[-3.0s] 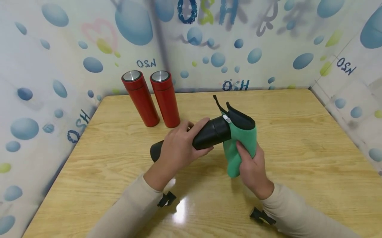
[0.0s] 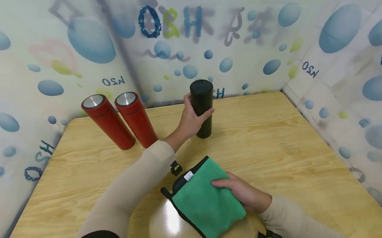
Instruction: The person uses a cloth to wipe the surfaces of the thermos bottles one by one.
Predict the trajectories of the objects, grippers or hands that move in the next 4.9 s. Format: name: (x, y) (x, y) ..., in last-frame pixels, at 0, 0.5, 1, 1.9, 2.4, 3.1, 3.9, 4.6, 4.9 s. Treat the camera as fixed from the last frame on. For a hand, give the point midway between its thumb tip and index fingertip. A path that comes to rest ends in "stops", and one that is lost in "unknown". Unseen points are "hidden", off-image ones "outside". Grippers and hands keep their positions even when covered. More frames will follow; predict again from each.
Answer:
red thermos bottle with silver top: (138, 121) (138, 121) (138, 121) (137, 121) (140, 132) (174, 158) (175, 162) stops
green cloth with black trim: (207, 197) (202, 199) (181, 198) (187, 179) (196, 164) (205, 156) (200, 165) stops
left hand: (201, 100) (197, 104) (140, 129) (133, 110) (139, 123) (174, 148) (177, 153) stops
right hand: (203, 182) (198, 185) (179, 181) (188, 164) (199, 153) (202, 150) (184, 175) stops

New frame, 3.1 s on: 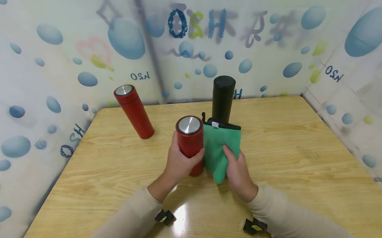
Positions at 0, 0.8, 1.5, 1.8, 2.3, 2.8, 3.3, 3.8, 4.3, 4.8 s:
green cloth with black trim: (221, 148) (217, 154) stops
right hand: (218, 143) (201, 162) (201, 161) (202, 160) (202, 163) (205, 163) (202, 164) (204, 162) stops

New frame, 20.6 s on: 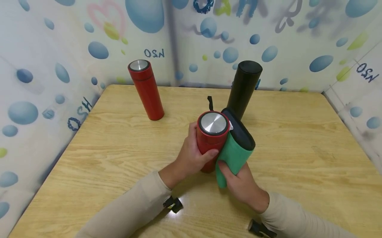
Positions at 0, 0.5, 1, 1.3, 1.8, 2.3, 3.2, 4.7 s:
red thermos bottle with silver top: (211, 143) (212, 143) (209, 136) (200, 132) (197, 137) (198, 135) (187, 129) (191, 139)
green cloth with black trim: (236, 147) (237, 146) (239, 145) (244, 141) (242, 139) (245, 139) (222, 154) (214, 167)
left hand: (210, 134) (210, 134) (213, 130) (210, 127) (211, 132) (210, 128) (189, 123) (193, 135)
right hand: (214, 157) (217, 158) (226, 147) (236, 141) (236, 141) (239, 141) (223, 144) (213, 152)

